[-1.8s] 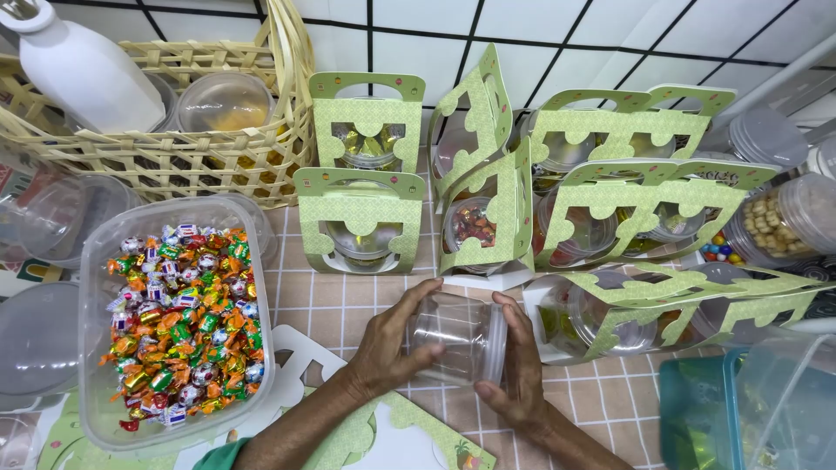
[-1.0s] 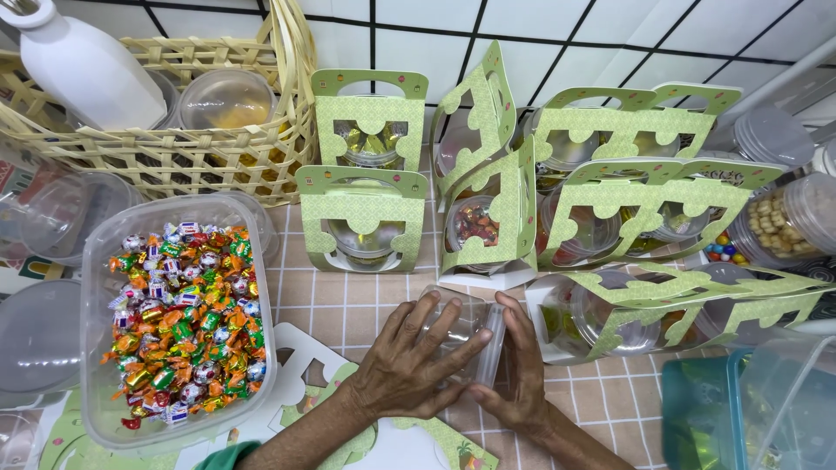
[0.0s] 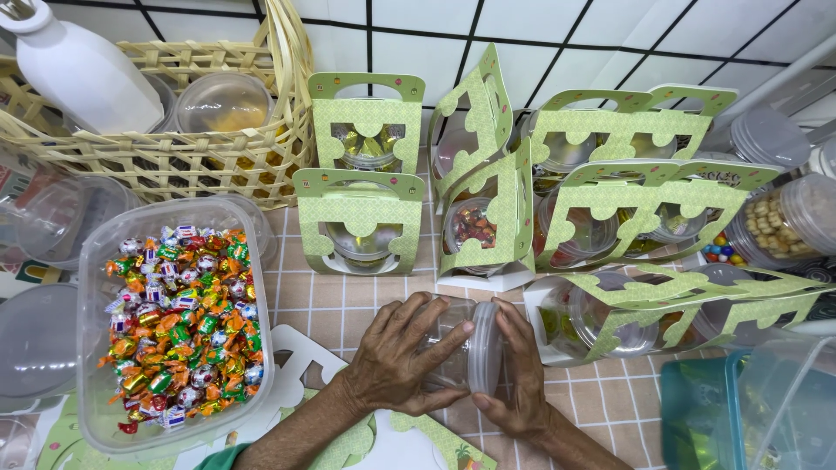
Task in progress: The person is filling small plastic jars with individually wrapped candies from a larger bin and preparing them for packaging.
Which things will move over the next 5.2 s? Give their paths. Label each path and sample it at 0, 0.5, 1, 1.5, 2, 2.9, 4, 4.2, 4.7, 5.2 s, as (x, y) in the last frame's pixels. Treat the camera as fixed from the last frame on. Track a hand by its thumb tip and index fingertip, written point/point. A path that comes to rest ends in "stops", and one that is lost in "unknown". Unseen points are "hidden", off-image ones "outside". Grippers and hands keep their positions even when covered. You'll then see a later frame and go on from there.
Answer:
clear plastic jar: (451, 345) (459, 332) (465, 333) (458, 329) (458, 322) (551, 345) (489, 362) (479, 358) (489, 357) (482, 397)
translucent round jar lid: (485, 349) (506, 358) (514, 363) (501, 388) (518, 385) hidden hidden hidden hidden hidden
left hand: (469, 393)/(470, 326) (472, 378)/(440, 299) (476, 352)/(426, 283) (466, 345)/(420, 284) (489, 351)/(407, 289) (571, 380)/(509, 303) (497, 410)/(422, 308) (490, 394)/(411, 293) (453, 391)/(429, 275) (434, 340)/(483, 342)
right hand: (477, 391)/(502, 317) (476, 375)/(491, 308) (454, 335)/(459, 291) (428, 363)/(431, 289) (448, 378)/(428, 294) (581, 191)/(574, 156) (492, 436)/(464, 286) (480, 405)/(461, 277) (527, 411)/(501, 279) outside/(523, 379)

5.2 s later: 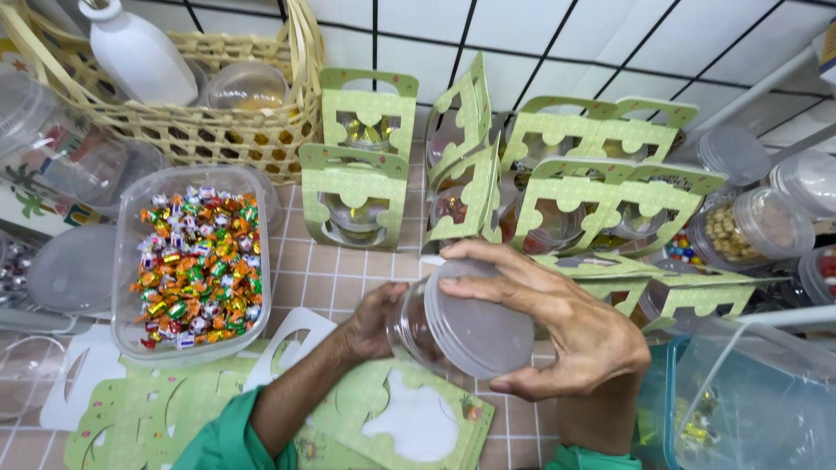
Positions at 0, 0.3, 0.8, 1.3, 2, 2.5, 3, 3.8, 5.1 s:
clear plastic jar: (434, 324) (404, 289) (380, 266) (425, 272) (422, 287) (404, 312) (409, 301) (421, 272) (406, 266)
translucent round jar lid: (481, 319) (489, 353) (481, 322) (501, 298) stops
left hand: (406, 290)/(450, 298) (367, 264)/(421, 266) (339, 240)/(396, 234) (388, 245)/(436, 248) (389, 252)/(415, 259) (405, 257)/(407, 283) (374, 261)/(380, 266) (395, 241)/(410, 245) (396, 263)/(424, 241)
right hand: (497, 382)/(449, 285) (501, 398)/(452, 332) (471, 364)/(458, 309) (385, 368)/(365, 333) (418, 332)/(463, 269) (390, 348)/(440, 276) (396, 346)/(438, 265) (413, 320)/(471, 243) (400, 317)/(465, 240)

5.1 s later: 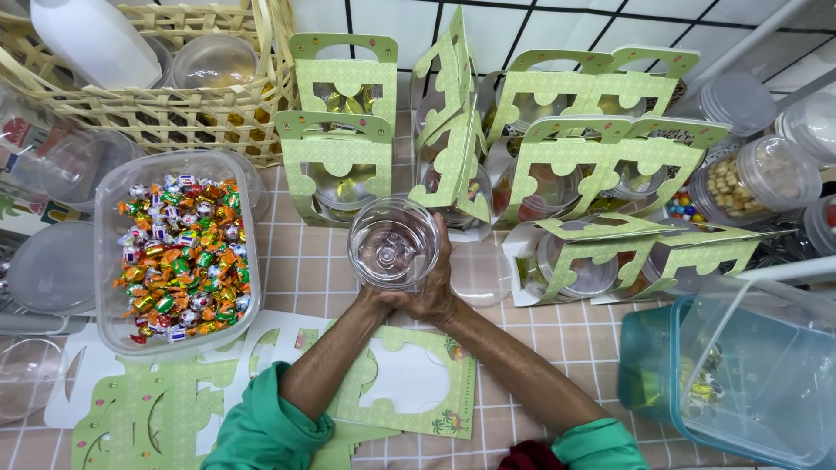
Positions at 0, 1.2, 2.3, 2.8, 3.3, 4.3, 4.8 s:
clear plastic jar: (393, 245) (431, 271) (411, 260) (417, 260) (404, 252) (413, 251) (407, 241)
clear bin of wrapped candies: (179, 255) (179, 255) (168, 251) (190, 252) (192, 275) (390, 338) (388, 329)
left hand: (383, 243)/(411, 219) (323, 181)/(321, 160) (256, 208)/(252, 158) (268, 225)/(295, 189) (260, 257)/(293, 228) (455, 380)/(461, 366) (451, 366)/(491, 352)
right hand: (388, 298)/(451, 214) (407, 328)/(492, 230) (399, 311)/(456, 223) (407, 314)/(461, 222) (402, 292)/(442, 214) (427, 304)/(456, 202) (434, 293)/(442, 196)

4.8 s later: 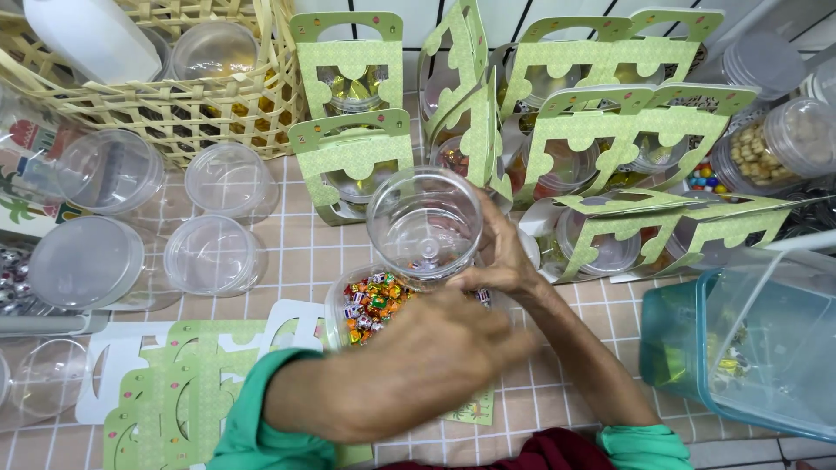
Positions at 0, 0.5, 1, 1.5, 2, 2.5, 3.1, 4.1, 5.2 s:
clear plastic jar: (425, 228) (492, 242) (512, 210) (485, 226) (456, 241) (418, 244) (421, 244) (437, 255) (442, 234)
clear bin of wrapped candies: (411, 320) (407, 313) (409, 300) (409, 319) (448, 336) (454, 335) (479, 349) (492, 356) (492, 356)
left hand: (477, 355)/(519, 340) (444, 320)/(442, 343) (470, 302)/(473, 123) (447, 295)/(500, 162) (427, 297)/(457, 187) (390, 284)/(423, 210) (393, 282)/(424, 217) (417, 300)/(424, 211) (499, 56)/(516, 68)
right hand: (455, 281)/(457, 180) (527, 294)/(496, 176) (514, 292)/(535, 147) (433, 284)/(447, 273) (501, 292)/(485, 291) (445, 325)/(436, 308) (462, 374)/(446, 333) (473, 349)/(457, 340) (432, 286)/(426, 244)

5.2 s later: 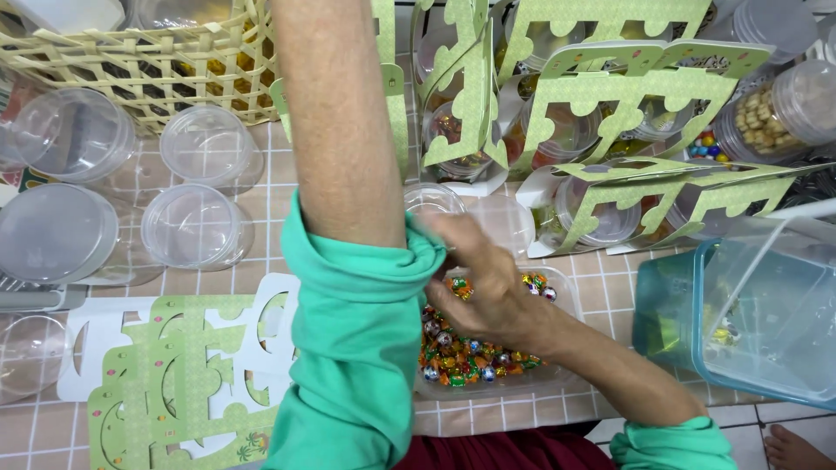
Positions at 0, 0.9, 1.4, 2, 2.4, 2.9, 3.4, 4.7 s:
clear plastic jar: (434, 209) (434, 209) (425, 228) (426, 225) stops
handful of wrapped candies: hidden hidden hidden hidden (442, 307) (467, 228) (446, 204) (424, 217)
gold and orange wrapped candy: hidden hidden hidden hidden hidden (441, 256) (413, 270) (397, 270)
left hand: outside/(521, 10) (541, 198)/(560, 190) (431, 268)/(394, 186) (434, 271)/(403, 186) (398, 225)/(408, 181) (388, 200)/(412, 184) (389, 201)/(413, 183) (382, 281)/(380, 276)
right hand: (423, 265)/(416, 220) (371, 400)/(342, 379) (452, 265)/(455, 263) (452, 340)/(434, 316) (464, 319)/(431, 314) (464, 239)/(446, 236) (439, 210)/(426, 203) (439, 194)/(423, 192)

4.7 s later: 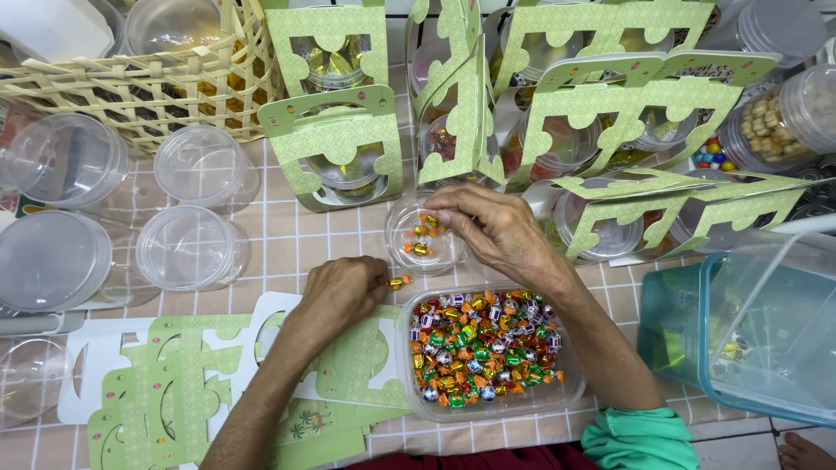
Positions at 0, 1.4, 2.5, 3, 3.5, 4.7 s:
small bunch of foil-wrapped candies: hidden hidden (519, 316) (527, 309) (534, 303) (516, 315)
left hand: (384, 293)/(381, 287) (495, 348)/(527, 329) (552, 282)/(562, 318) (502, 333)/(532, 323) (514, 335)/(535, 330) (538, 331)/(546, 331)
right hand: (438, 209)/(423, 207) (448, 207)/(445, 190) (447, 203)/(439, 195) stops

